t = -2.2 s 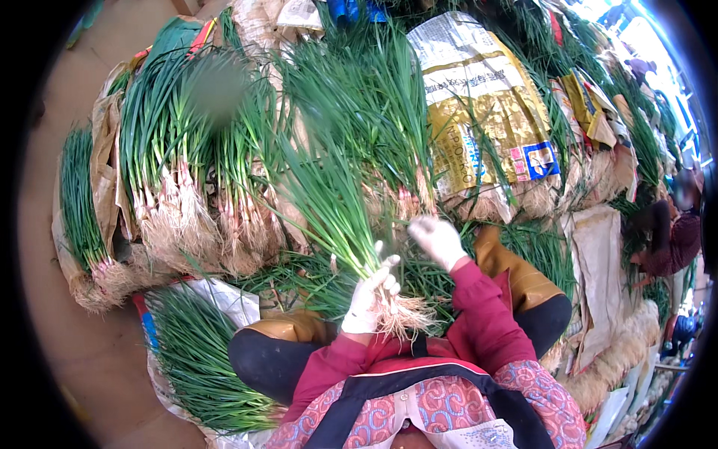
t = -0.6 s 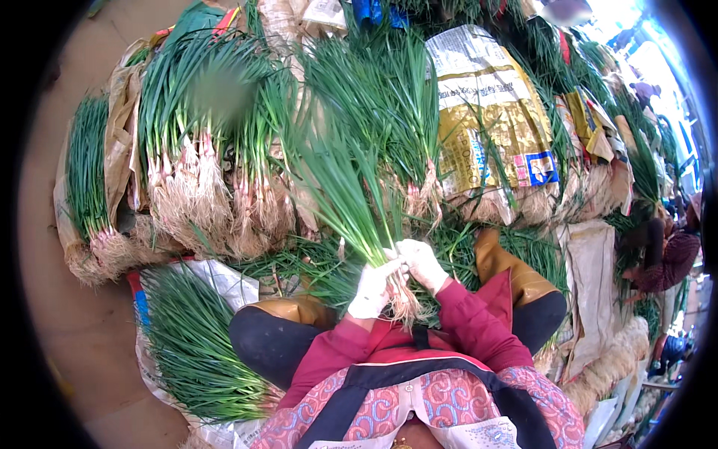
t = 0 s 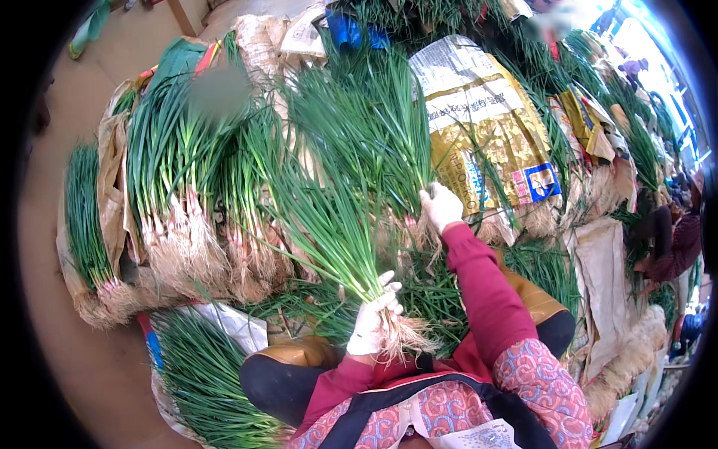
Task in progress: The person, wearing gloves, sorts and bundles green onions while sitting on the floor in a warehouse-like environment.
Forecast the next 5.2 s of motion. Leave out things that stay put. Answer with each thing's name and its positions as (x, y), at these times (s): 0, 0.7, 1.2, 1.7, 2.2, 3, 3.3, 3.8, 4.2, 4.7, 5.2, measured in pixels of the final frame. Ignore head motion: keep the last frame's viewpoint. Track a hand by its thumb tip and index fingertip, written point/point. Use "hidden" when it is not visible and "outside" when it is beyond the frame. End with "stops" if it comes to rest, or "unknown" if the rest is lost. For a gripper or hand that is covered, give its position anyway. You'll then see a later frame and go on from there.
bunch of green onions: (346, 253) (354, 259) (349, 254) (358, 262) (352, 260) (293, 273) (274, 270) (280, 265) (287, 259) (318, 257) (339, 262)
loose pile of green onions: (381, 135) (381, 135) (381, 135) (381, 135) (381, 135) (381, 135) (381, 135) (372, 149) (373, 145) (400, 131) (394, 136)
single green onion: (413, 157) (393, 250) (384, 238) hidden hidden hidden hidden hidden hidden hidden hidden
single green onion: hidden hidden hidden (430, 198) (403, 248) hidden hidden hidden hidden hidden hidden
left hand: (389, 294)/(389, 274) (394, 295)/(388, 289) (390, 302)/(384, 298) (397, 301)/(396, 281) (400, 299)/(397, 287) (350, 317)/(344, 293) (338, 324)/(332, 296) (344, 325)/(341, 297) (350, 317)/(346, 291) (381, 312)/(377, 285) (387, 305)/(380, 278)
right hand: (421, 197)/(429, 198) (401, 276)/(399, 285) (401, 272)/(406, 279) (436, 240)/(440, 238) (414, 294)/(409, 300) (391, 293)/(395, 287) (411, 322)/(415, 322) (363, 221)/(380, 186) (380, 202)/(386, 193) (469, 178)/(466, 174) (473, 202)/(466, 194)

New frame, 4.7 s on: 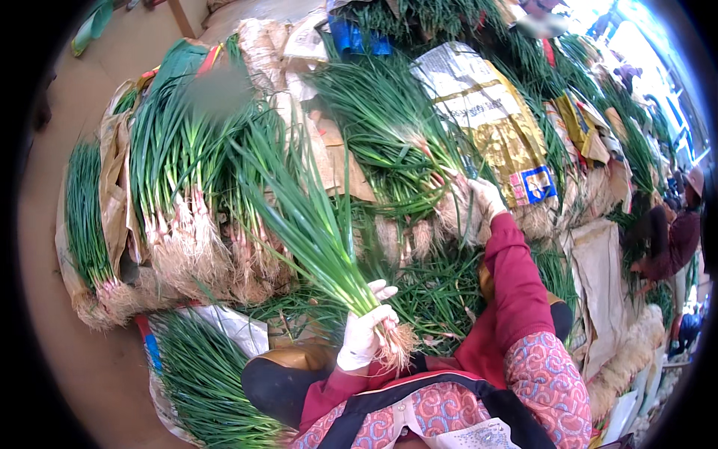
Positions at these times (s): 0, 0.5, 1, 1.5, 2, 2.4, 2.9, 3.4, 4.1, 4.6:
bunch of green onions: (323, 256) (343, 261) (338, 257) (359, 265) (372, 274) (376, 271) (379, 273) (342, 268) (335, 260) (345, 268)
single green onion: hidden (418, 205) (448, 177) (451, 245) (425, 260) (414, 261) hidden hidden hidden hidden
single green onion: hidden hidden hidden hidden hidden hidden hidden hidden (398, 190) (381, 250)
left hand: (386, 309)/(381, 283) (391, 303)/(384, 277) (388, 301)/(383, 275) (402, 309)/(399, 293) (414, 314)/(412, 306) (413, 310)/(413, 304) (406, 309)/(411, 299) (396, 307)/(404, 307) (386, 292)/(386, 277) (397, 303)/(393, 294)
right hand: (468, 181)/(465, 177) (473, 204)/(466, 196) (493, 188)/(492, 193) (447, 276)/(434, 278) (414, 282)/(405, 284) (409, 295)/(413, 302) (441, 278)/(446, 279) (355, 245)/(347, 224) (417, 214)/(419, 217) (401, 272)/(395, 282)

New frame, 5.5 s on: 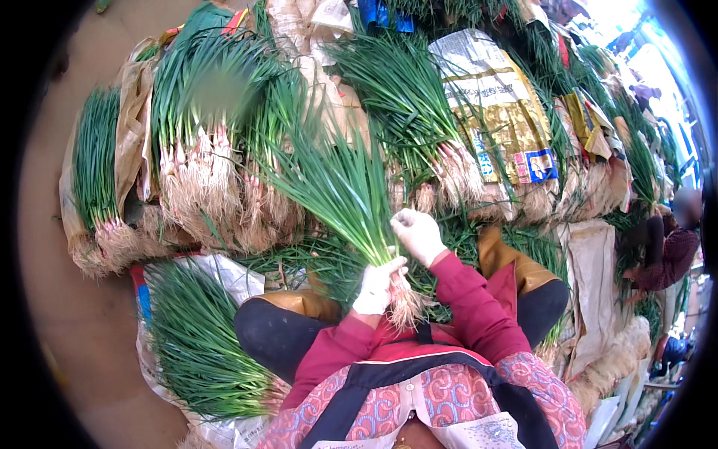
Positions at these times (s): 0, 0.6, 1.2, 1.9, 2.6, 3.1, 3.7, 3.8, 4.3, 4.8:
bunch of green onions: (357, 219) (340, 218) (349, 209) (359, 218) (350, 220) (355, 219) (345, 211) (349, 207) (351, 213) (349, 216)
single green onion: hidden hidden (422, 143) (402, 202) (386, 214) hidden hidden hidden hidden hidden
left hand: (400, 259)/(396, 252) (365, 261)/(368, 238) (393, 248)/(395, 230) (404, 255)/(401, 247) (394, 262)/(394, 249) (396, 263)/(403, 254) (388, 250)/(387, 229) (390, 248)/(391, 231) (401, 252)/(396, 242) (394, 258)/(392, 247)
right hand: (393, 224)/(397, 223) (447, 206)/(444, 210) (436, 168)/(442, 173) (411, 235)/(405, 247) (408, 244)/(400, 253) (397, 226)/(386, 235) (429, 165)/(433, 168) (432, 164)/(436, 167) (415, 251)/(418, 250) (393, 229)/(386, 237)

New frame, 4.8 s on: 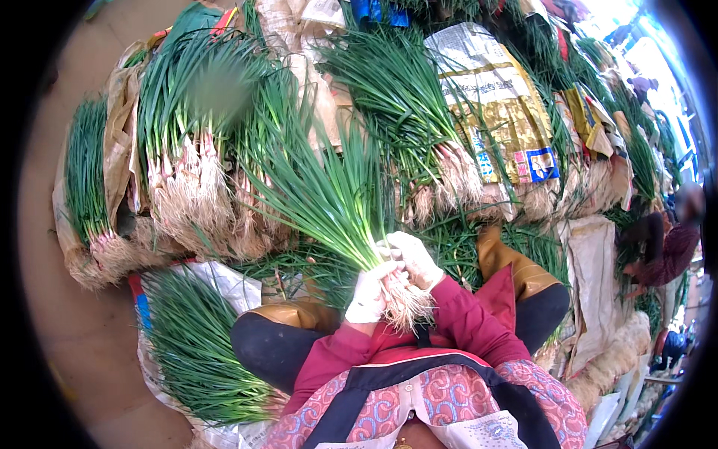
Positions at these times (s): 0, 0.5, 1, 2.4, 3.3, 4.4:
single green onion: hidden hidden (402, 185) (401, 203) (412, 187) (386, 217)
left hand: (393, 265)/(391, 253) (390, 266)/(384, 252) (383, 262)/(381, 241) (394, 263)/(391, 249) (394, 267)/(394, 253) (398, 266)/(398, 255)
right hand: (391, 235)/(385, 244) (401, 228)/(405, 236) (420, 209)/(426, 211) (430, 247)/(423, 258) (414, 216)/(413, 227) (415, 263)/(417, 273)

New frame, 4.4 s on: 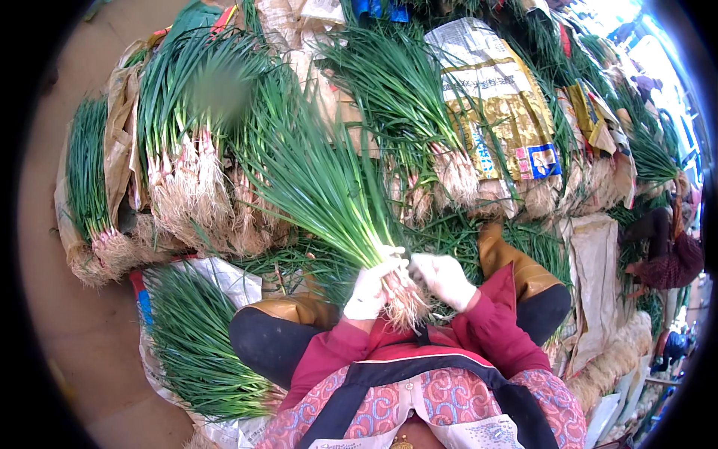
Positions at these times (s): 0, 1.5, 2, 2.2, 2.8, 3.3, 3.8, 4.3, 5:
bunch of green onions: (346, 219) (350, 226) (343, 227) (345, 226) (307, 212) (339, 203) (343, 206) (336, 212) (336, 215)
single green onion: hidden hidden hidden hidden hidden (432, 130) (382, 198) (370, 198) hidden
left hand: (396, 263)/(396, 251) (401, 282)/(403, 270) (400, 284)/(402, 269) (397, 284)/(400, 269) (362, 278)/(353, 249) (385, 248)/(385, 227) (396, 253)/(396, 240) (391, 260)/(389, 249) (387, 259)/(390, 237)
right hand: (413, 260)/(415, 270) (418, 220)/(417, 223) (370, 192)/(373, 188) (468, 74)/(459, 76) (459, 269)/(465, 264) (453, 160)/(456, 164) (416, 252)/(415, 247) (387, 227)/(385, 236) (420, 183)/(432, 186)

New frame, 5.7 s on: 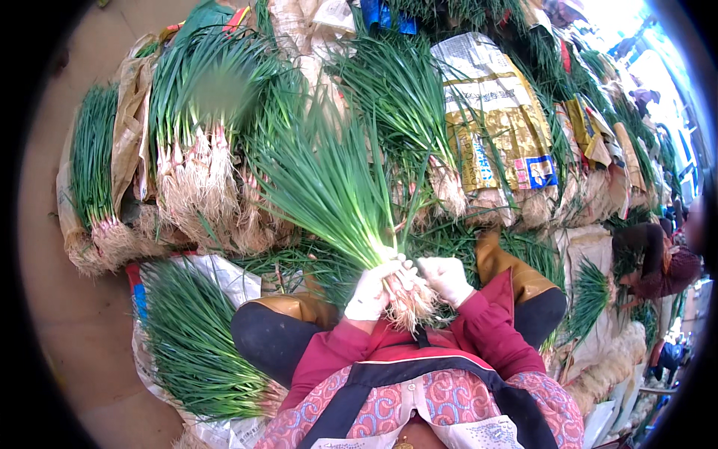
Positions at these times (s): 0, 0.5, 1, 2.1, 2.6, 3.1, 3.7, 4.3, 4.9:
single green onion: hidden hidden hidden hidden hidden hidden (430, 158) (430, 177) (390, 214)
left hand: (395, 266)/(393, 252) (396, 268)/(397, 258) (392, 264)/(392, 237) (397, 264)/(402, 250) (390, 267)/(399, 253) (391, 269)/(394, 253) (392, 266)/(400, 244) (389, 265)/(394, 245) (392, 265)/(400, 250)
right hand: (423, 265)/(427, 274) (401, 236)/(403, 247) (459, 180)/(459, 179) (396, 230)/(390, 239) (398, 222)/(386, 224) (393, 232)/(398, 241) (438, 185)/(438, 188) (448, 210)/(445, 213) (416, 259)/(413, 259)

